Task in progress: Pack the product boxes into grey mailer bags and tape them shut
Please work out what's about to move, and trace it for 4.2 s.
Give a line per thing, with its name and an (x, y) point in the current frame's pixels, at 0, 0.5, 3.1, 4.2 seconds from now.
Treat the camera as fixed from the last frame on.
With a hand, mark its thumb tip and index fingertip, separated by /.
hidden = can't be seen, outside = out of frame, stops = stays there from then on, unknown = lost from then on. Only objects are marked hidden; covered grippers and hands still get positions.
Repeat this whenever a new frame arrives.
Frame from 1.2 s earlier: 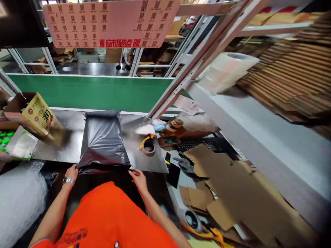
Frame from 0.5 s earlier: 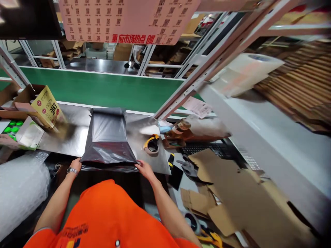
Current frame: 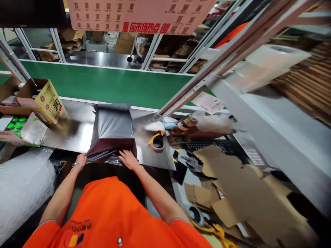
left hand: (85, 156)/(88, 157) (91, 157)/(87, 162) (118, 148)/(120, 138) (94, 150)/(104, 146)
right hand: (119, 158)/(117, 153) (106, 163)/(104, 161) (174, 203)/(175, 196) (145, 137)/(147, 139)

